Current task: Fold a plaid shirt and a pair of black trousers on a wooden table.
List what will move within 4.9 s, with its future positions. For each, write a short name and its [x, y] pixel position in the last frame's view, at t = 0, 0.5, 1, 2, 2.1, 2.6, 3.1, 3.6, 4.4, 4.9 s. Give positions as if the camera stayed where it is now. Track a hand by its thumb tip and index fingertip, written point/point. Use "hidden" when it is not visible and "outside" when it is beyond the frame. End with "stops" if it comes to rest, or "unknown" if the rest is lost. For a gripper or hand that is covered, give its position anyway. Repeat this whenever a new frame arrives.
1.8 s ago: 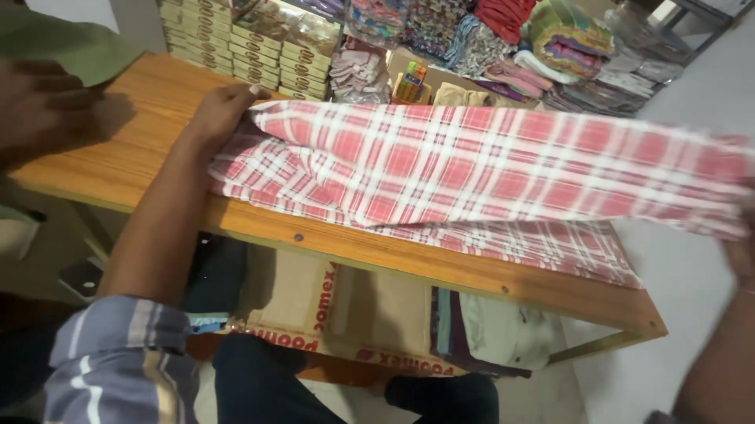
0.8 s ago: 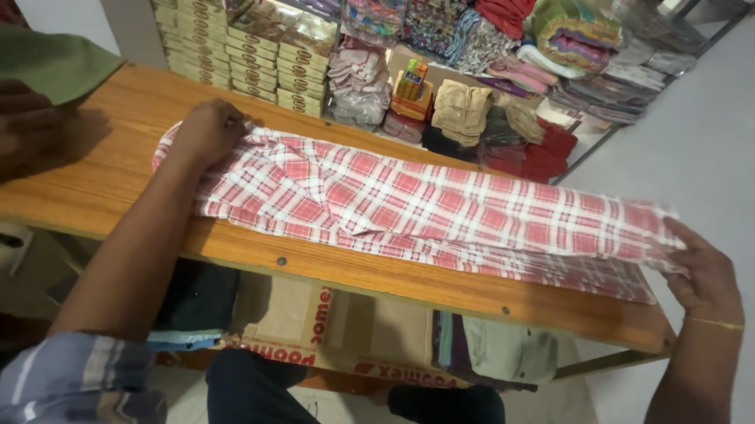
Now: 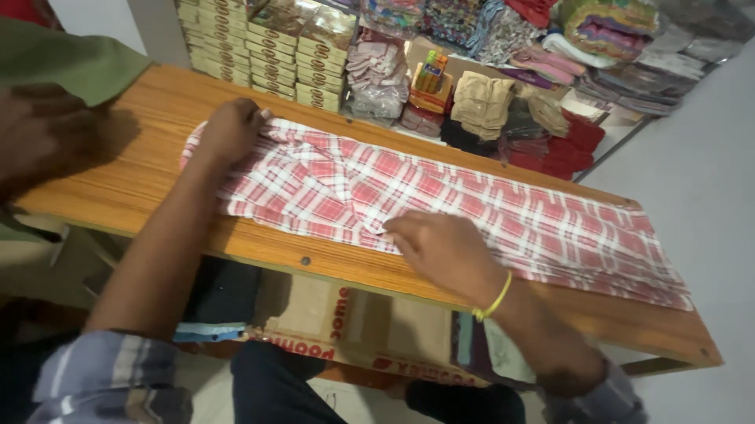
red and white plaid shirt: [439, 203] [436, 211] [433, 211] [435, 215] [435, 216] [439, 221] [445, 220] [442, 217] [451, 219] [450, 219]
left hand: [269, 112]/[258, 118] [266, 113]/[253, 121] [268, 111]/[256, 121] [265, 116]/[255, 123] [264, 117]/[253, 123] [257, 122]/[251, 123] [260, 130]/[247, 119] [283, 137]/[287, 126] [266, 111]/[262, 109] [265, 150]/[269, 128]
right hand: [398, 240]/[392, 230] [402, 271]/[403, 243] [390, 280]/[392, 249] [361, 265]/[373, 231] [371, 270]/[375, 240] [387, 296]/[382, 278] [331, 261]/[335, 226] [326, 260]/[330, 223] [338, 265]/[337, 234] [327, 241]/[309, 206]

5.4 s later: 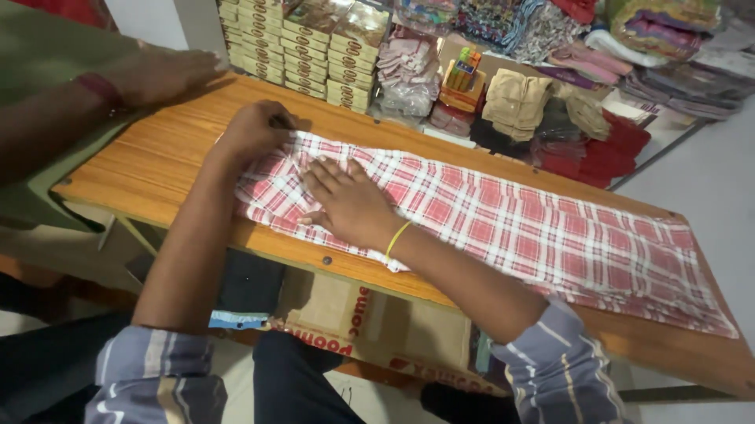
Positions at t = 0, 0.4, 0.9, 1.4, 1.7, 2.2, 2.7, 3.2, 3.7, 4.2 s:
red and white plaid shirt: [474, 220] [467, 223] [463, 221] [461, 221] [458, 220] [453, 223] [444, 223] stops
left hand: [290, 138]/[293, 128] [278, 130]/[277, 116] [278, 133]/[277, 119] [275, 131]/[276, 120] [278, 137]/[283, 117] [350, 197]/[327, 154] [360, 202]/[334, 155] [334, 185]/[326, 157] [310, 204]/[316, 177] [300, 128]/[293, 126]
right hand: [304, 221]/[303, 172] [317, 197]/[322, 158] [299, 217]/[296, 159] [306, 202]/[313, 155] [329, 161]/[329, 144] [340, 177]/[345, 146] [546, 232]/[553, 204] [320, 167]/[329, 142] [317, 148]/[314, 142] [326, 168]/[320, 151]

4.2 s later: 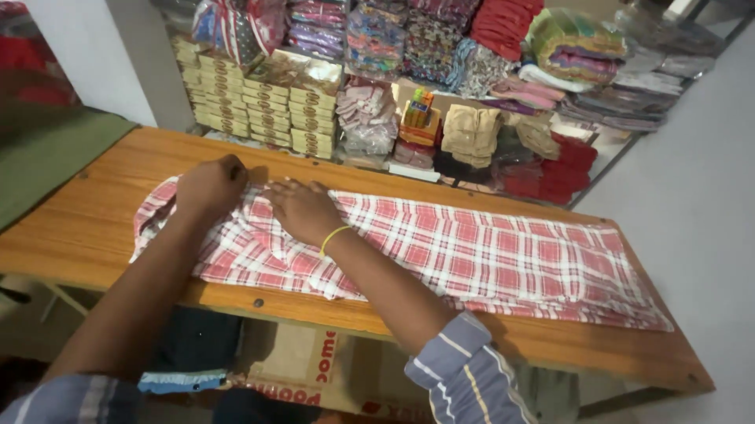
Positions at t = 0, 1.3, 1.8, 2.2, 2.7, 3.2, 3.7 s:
red and white plaid shirt: [399, 247] [397, 253] [400, 250] [399, 247] [392, 254] [385, 250] [384, 253]
left hand: [246, 172]/[240, 170] [265, 196]/[242, 186] [257, 195]/[231, 185] [264, 192]/[242, 183] [255, 190]/[241, 183] [253, 190]/[238, 187] [249, 190]/[236, 186]
right hand: [273, 208]/[268, 192] [290, 220]/[302, 188] [531, 232]/[539, 222] [552, 228]/[564, 219] [264, 228]/[265, 197] [279, 218]/[294, 184] [261, 223]/[279, 191]

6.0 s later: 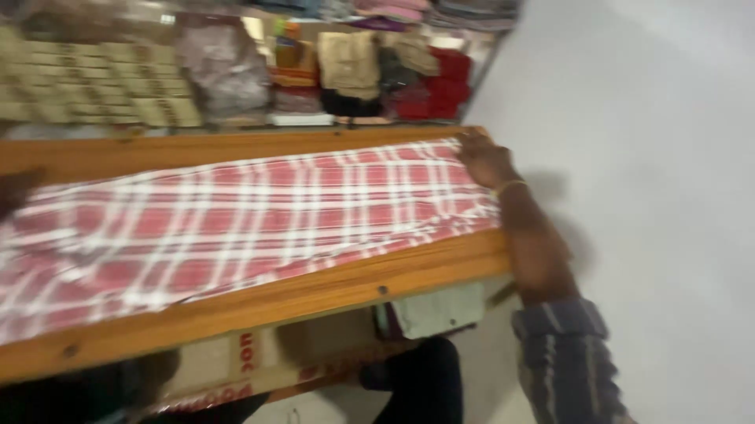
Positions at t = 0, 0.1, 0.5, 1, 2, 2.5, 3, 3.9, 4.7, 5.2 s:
red and white plaid shirt: [262, 219] [263, 217] [264, 211] [266, 217] [271, 224] [297, 218] [278, 216] [270, 220] [251, 229] [270, 224]
right hand: [458, 155]/[456, 134] [461, 153]/[459, 133] [464, 137]/[466, 134] [475, 142]/[479, 141] [482, 151]/[486, 148] [490, 145]/[495, 152] [486, 148]/[492, 148] [479, 150]/[483, 148] [479, 146]/[489, 150] [477, 179]/[476, 157]

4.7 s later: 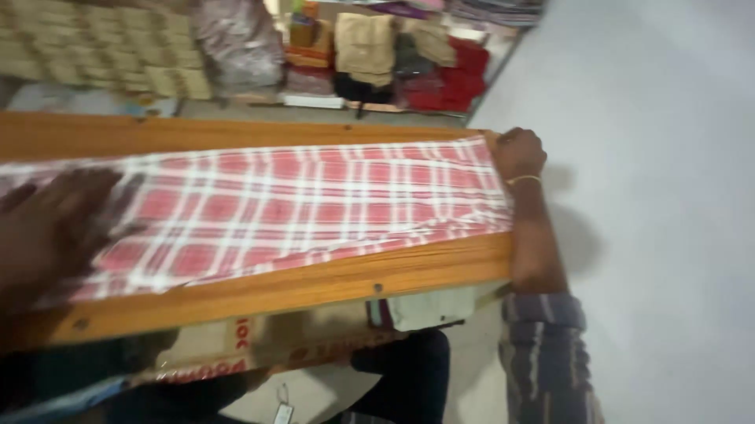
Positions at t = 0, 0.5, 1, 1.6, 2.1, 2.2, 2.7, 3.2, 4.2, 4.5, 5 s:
red and white plaid shirt: [267, 212] [281, 208] [274, 211] [288, 213] [295, 213] [290, 213] [273, 212] [262, 216] [177, 228] [146, 226] [144, 229]
left hand: [116, 231]/[112, 178] [149, 232]/[139, 188] [149, 233]/[140, 187] [152, 239]/[144, 192] [158, 242]/[146, 195] [158, 242]/[147, 192] [391, 245]/[385, 191] [379, 223]/[376, 190] [213, 210]/[178, 168] [215, 218]/[209, 172] [238, 246]/[231, 214]
right hand: [496, 136]/[505, 141] [491, 170]/[492, 148] [499, 168]/[503, 120] [513, 184]/[507, 142] [524, 181]/[515, 158] [527, 180]/[517, 162] [521, 166]/[507, 156] [510, 103]/[497, 89] [357, 252]/[355, 209] [351, 261]/[343, 223] [337, 267]/[327, 236]

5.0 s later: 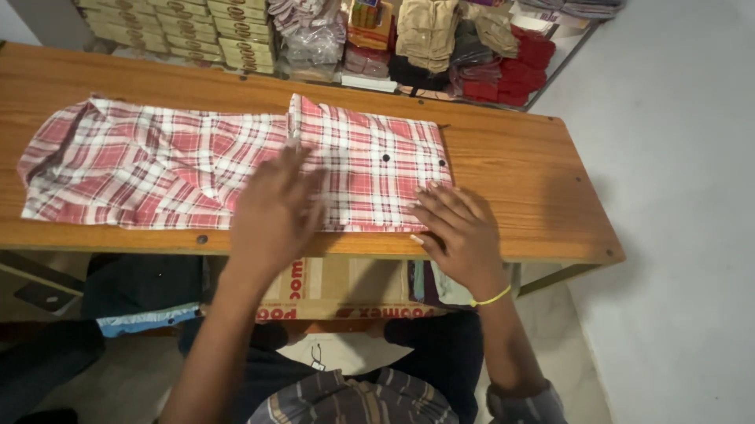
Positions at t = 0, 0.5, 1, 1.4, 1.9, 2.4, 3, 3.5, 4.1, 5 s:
left hand: [325, 201]/[324, 171] [361, 259]/[356, 193] [361, 198]/[357, 150] [353, 194]/[337, 149] [289, 118]/[280, 110] [303, 136]/[288, 146] [290, 139]/[285, 135] [301, 147]/[278, 127] [343, 150]/[329, 114] [338, 153]/[322, 110]
right hand: [410, 235]/[404, 205] [398, 279]/[406, 213] [401, 207]/[414, 158] [401, 203]/[414, 157] [374, 107]/[371, 100] [305, 115]/[315, 117] [314, 90]/[312, 88] [311, 150]/[299, 136] [336, 72]/[329, 73] [430, 135]/[430, 107]

